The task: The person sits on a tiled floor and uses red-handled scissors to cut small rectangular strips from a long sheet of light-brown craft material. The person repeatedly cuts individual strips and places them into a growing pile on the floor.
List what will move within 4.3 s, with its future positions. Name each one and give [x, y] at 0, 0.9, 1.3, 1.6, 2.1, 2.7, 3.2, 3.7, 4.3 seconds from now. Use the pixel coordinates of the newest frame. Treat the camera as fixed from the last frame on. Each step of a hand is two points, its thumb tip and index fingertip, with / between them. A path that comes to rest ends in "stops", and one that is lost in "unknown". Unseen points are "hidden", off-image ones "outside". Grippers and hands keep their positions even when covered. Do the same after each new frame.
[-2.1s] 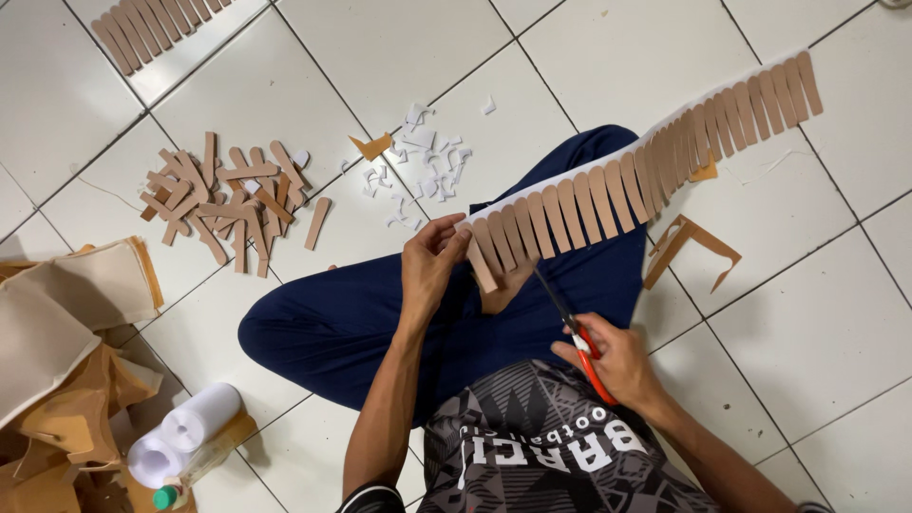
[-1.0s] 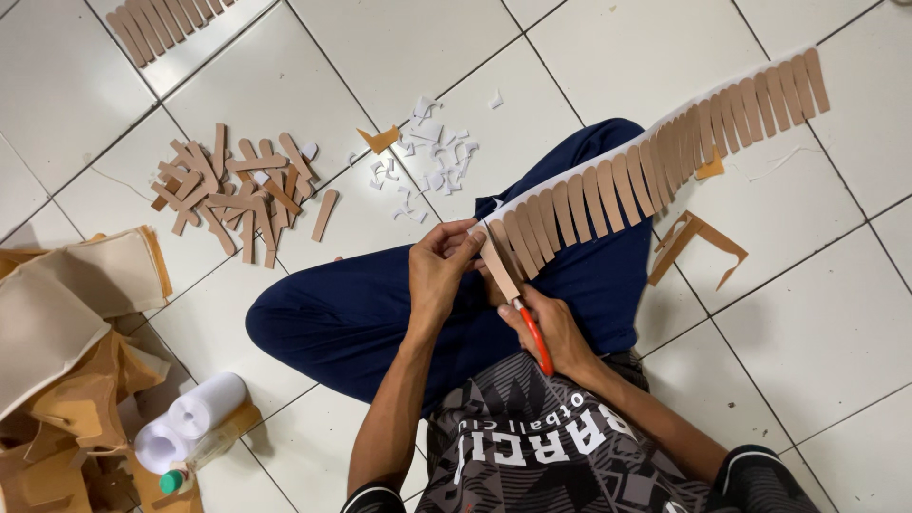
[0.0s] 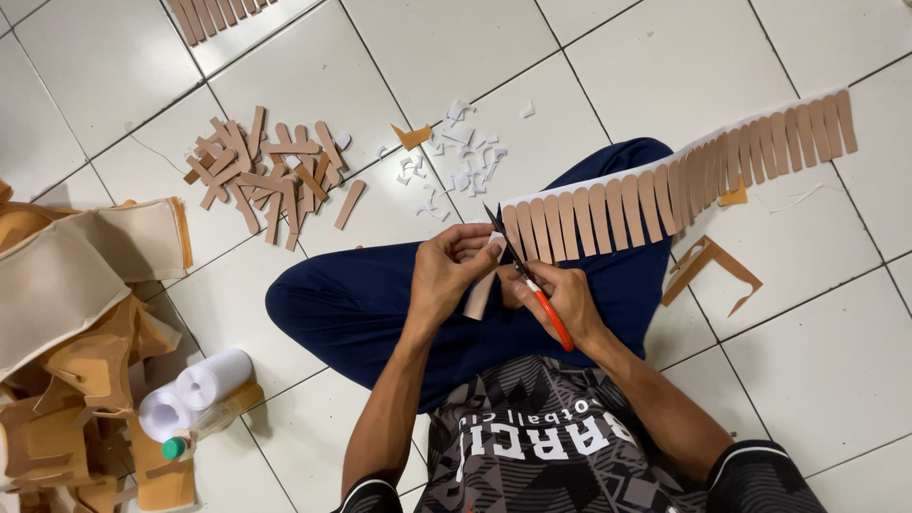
red-handled scissors: [533, 286] [515, 262] [505, 264] [553, 271] [555, 315] [548, 298] [550, 281] [545, 272] [533, 265]
small light-brown strip: [482, 286] [436, 217] [414, 211] [400, 218] hidden hidden hidden hidden hidden
small light-brown strip: hidden hidden hidden [512, 234] [514, 248] [532, 266] [520, 276] [497, 251] [461, 215]
left hand: [494, 250]/[489, 231] [472, 222]/[451, 195] [439, 228]/[435, 217] [410, 208]/[398, 197] [510, 224]/[507, 209] [516, 236]/[516, 227] [520, 243]/[514, 232] [525, 250]/[505, 210] [493, 223]/[475, 200]
right hand: [516, 285]/[517, 274] [491, 260]/[495, 258] [488, 267]/[497, 265] [544, 261]/[527, 271] [542, 316]/[547, 333] [524, 285]/[528, 295] [531, 276]/[532, 259] [527, 269]/[526, 266] [513, 263]/[515, 258]

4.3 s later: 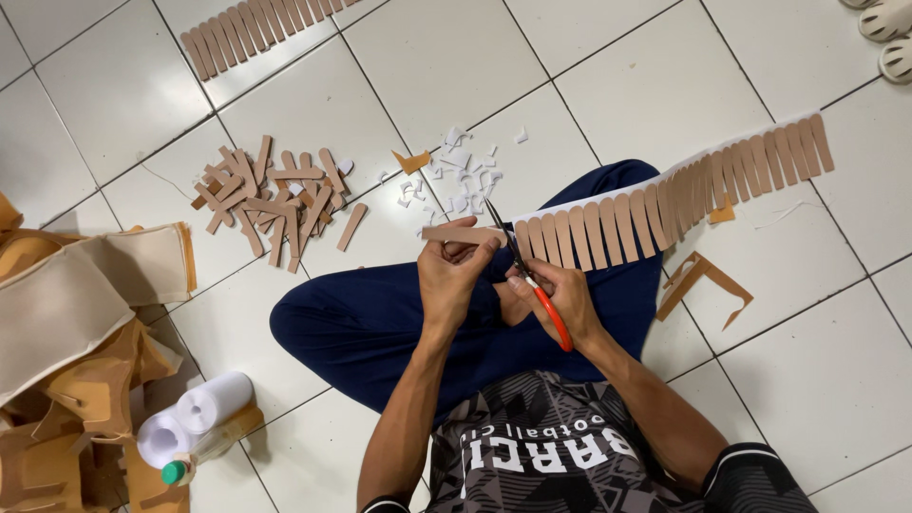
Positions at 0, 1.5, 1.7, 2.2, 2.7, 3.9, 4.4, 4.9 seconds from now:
red-handled scissors: [532, 282] [562, 311] [566, 314] [552, 313] [559, 293] [533, 269] [530, 275] [539, 282]
small light-brown strip: hidden [525, 253] [527, 255] [537, 274] [522, 279] [472, 234] [459, 208] [343, 211]
left hand: [493, 242]/[474, 220] [405, 228]/[388, 204] [518, 235]/[509, 215] [523, 245]/[522, 240] [520, 247]/[519, 235] [500, 235]/[492, 216] [485, 229]/[475, 206] [386, 224]/[369, 216]
right hand: [512, 280]/[514, 276] [552, 305]/[541, 320] [554, 311]/[546, 324] [536, 311]/[539, 308] [542, 291]/[539, 290] [513, 266]/[513, 259] [510, 275]/[515, 273] [522, 281]/[522, 288]

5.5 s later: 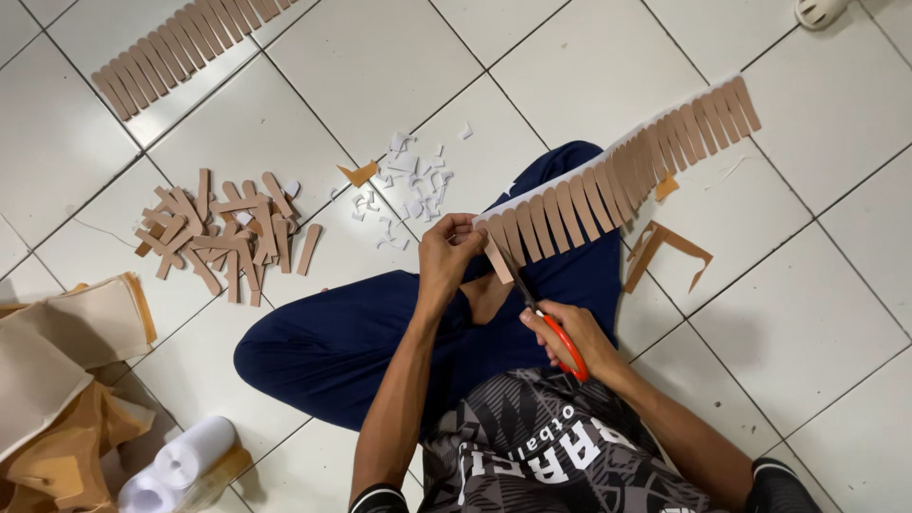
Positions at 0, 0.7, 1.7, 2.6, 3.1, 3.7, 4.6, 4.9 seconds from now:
red-handled scissors: [539, 313] [529, 286] [509, 276] [498, 280] [535, 295] [518, 318] [490, 315] [497, 324]
long fringed light-brown sheet: [617, 178] [620, 177] [618, 174] [618, 174] [621, 177] [610, 185] [597, 190] [598, 190]
small brown strip with white tip: [496, 256] [498, 271] [455, 264] [414, 234] [308, 210] stops
small light-brown strip: hidden hidden hidden hidden [503, 244] [482, 278] [458, 280] [471, 288]
left hand: [484, 229]/[480, 220] [484, 239]/[483, 227] [478, 249]/[472, 234] [440, 254]/[432, 247] [489, 228]/[474, 206] [466, 247]/[466, 239] [439, 253]/[440, 246] [448, 260]/[449, 254]
right hand: [523, 312]/[530, 331] [510, 285]/[515, 296] [490, 274]/[487, 266] [477, 287]/[485, 286] [519, 291]/[527, 311] [502, 321]/[504, 313] [480, 320]/[478, 320] [482, 327]/[481, 303]

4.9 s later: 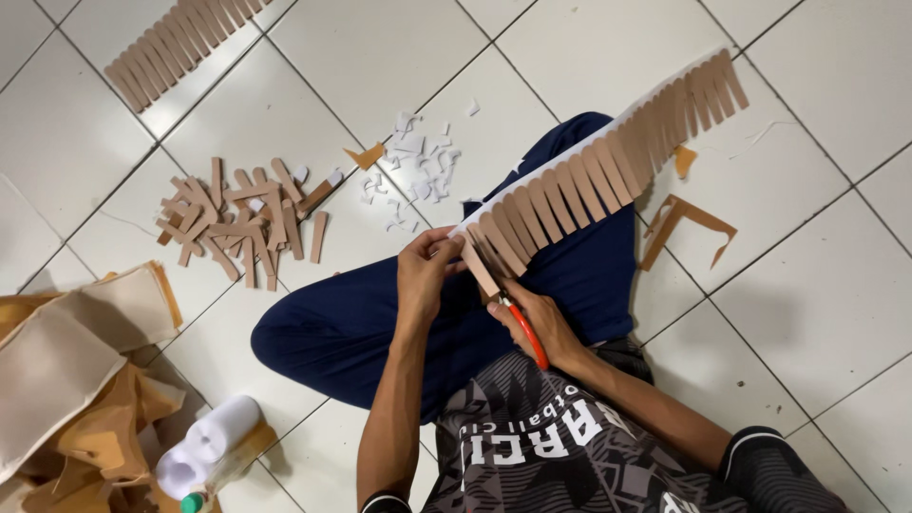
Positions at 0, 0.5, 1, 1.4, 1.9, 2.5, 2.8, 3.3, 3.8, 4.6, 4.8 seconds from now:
red-handled scissors: [507, 304] [506, 295] [499, 275] [497, 275] [491, 272] [480, 273] [480, 274] [499, 274] [526, 300] [553, 315] [578, 330]
small light-brown strip: [479, 268] [486, 269] [475, 275] [471, 278] [454, 259] [418, 236] [411, 217] [333, 206] stops
small light-brown strip: hidden hidden hidden hidden hidden hidden hidden [476, 230] [481, 251] [483, 253] [499, 266]
left hand: [456, 240]/[458, 234] [468, 240]/[468, 231] [467, 237]/[461, 227] [467, 239]/[462, 227] [475, 243]/[453, 216] [446, 233]/[427, 215] [436, 228]/[423, 224] [377, 231]/[353, 227] [470, 222]/[467, 212] [470, 223]/[471, 208] [483, 231]/[485, 219]
right hand: [491, 307]/[492, 283] [485, 290]/[494, 300] [485, 270]/[483, 254] [484, 271]/[485, 252] [482, 265]/[483, 260] [472, 265]/[475, 262] [472, 270]/[479, 268] [489, 267]/[494, 271] [516, 300]/[529, 317] [550, 334]/[568, 299] [544, 301]/[555, 279]

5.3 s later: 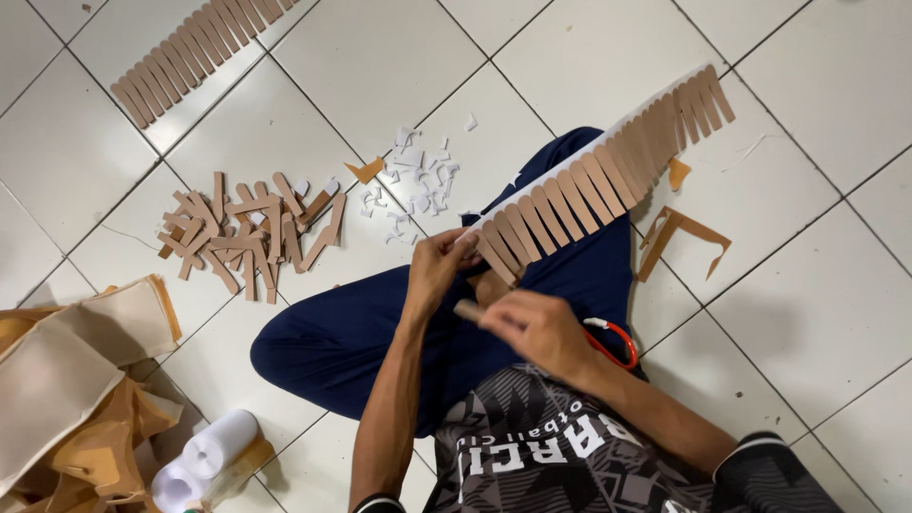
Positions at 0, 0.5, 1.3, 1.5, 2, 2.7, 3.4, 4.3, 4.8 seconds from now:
red-handled scissors: [587, 331] [587, 331] [587, 331] [587, 331] [566, 332] [534, 327] [511, 302] [479, 287] [466, 285]
small light-brown strip: [493, 258] [490, 276] [489, 279] [489, 278] [480, 273] [484, 280] [481, 282] [442, 271] [408, 242]
left hand: [471, 230]/[478, 226] [456, 252]/[477, 233] [461, 258]/[480, 236] [469, 254]/[481, 237] [477, 243]/[478, 236] [469, 250]/[468, 242] [465, 248]/[461, 235] [464, 254]/[447, 230] [438, 240]/[416, 224]
right hand: [489, 315]/[493, 308] [491, 274]/[492, 266] [488, 275]/[491, 268] [488, 274]/[491, 269] [567, 345]/[573, 328] [519, 329]/[520, 330] [498, 294]/[505, 299] [477, 276]/[478, 272] [465, 272]/[470, 269]

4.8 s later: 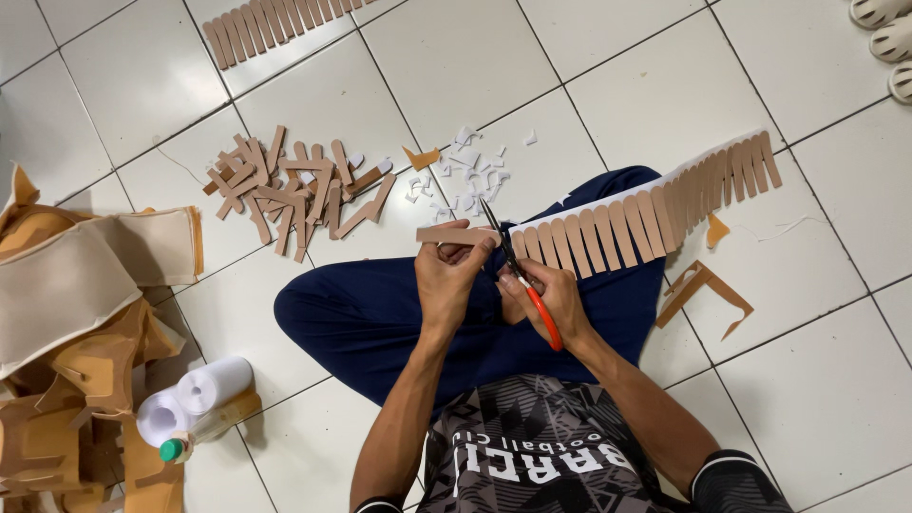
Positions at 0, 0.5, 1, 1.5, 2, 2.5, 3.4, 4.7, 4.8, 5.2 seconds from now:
red-handled scissors: [524, 282] [534, 278] [564, 300] [559, 320] [555, 305] [545, 272] [532, 264] [522, 281] [526, 287] [558, 287]
small light-brown strip: [456, 235] [446, 210] [378, 188] [378, 188] [378, 188] [378, 188] [378, 188] [378, 188] [378, 188] [347, 158]
small light-brown strip: hidden hidden [523, 263] [532, 276] [536, 281] [513, 268] [473, 235] [359, 213] [353, 215] hidden
left hand: [486, 240]/[467, 221] [463, 234]/[456, 218] [506, 250]/[489, 222] [521, 246]/[519, 237] [526, 252]/[526, 237] [514, 233]/[508, 218] [500, 227]/[494, 210] [378, 207]/[370, 208] [400, 205]/[377, 189] [343, 167]/[329, 145]
right hand: [503, 277]/[505, 276] [515, 274]/[522, 283] [550, 292]/[548, 312] [542, 319]/[542, 314] [537, 297]/[543, 318] [523, 268]/[527, 254] [509, 256]/[508, 251] [508, 281]/[514, 288] [514, 283]/[515, 289] [550, 284]/[544, 300]

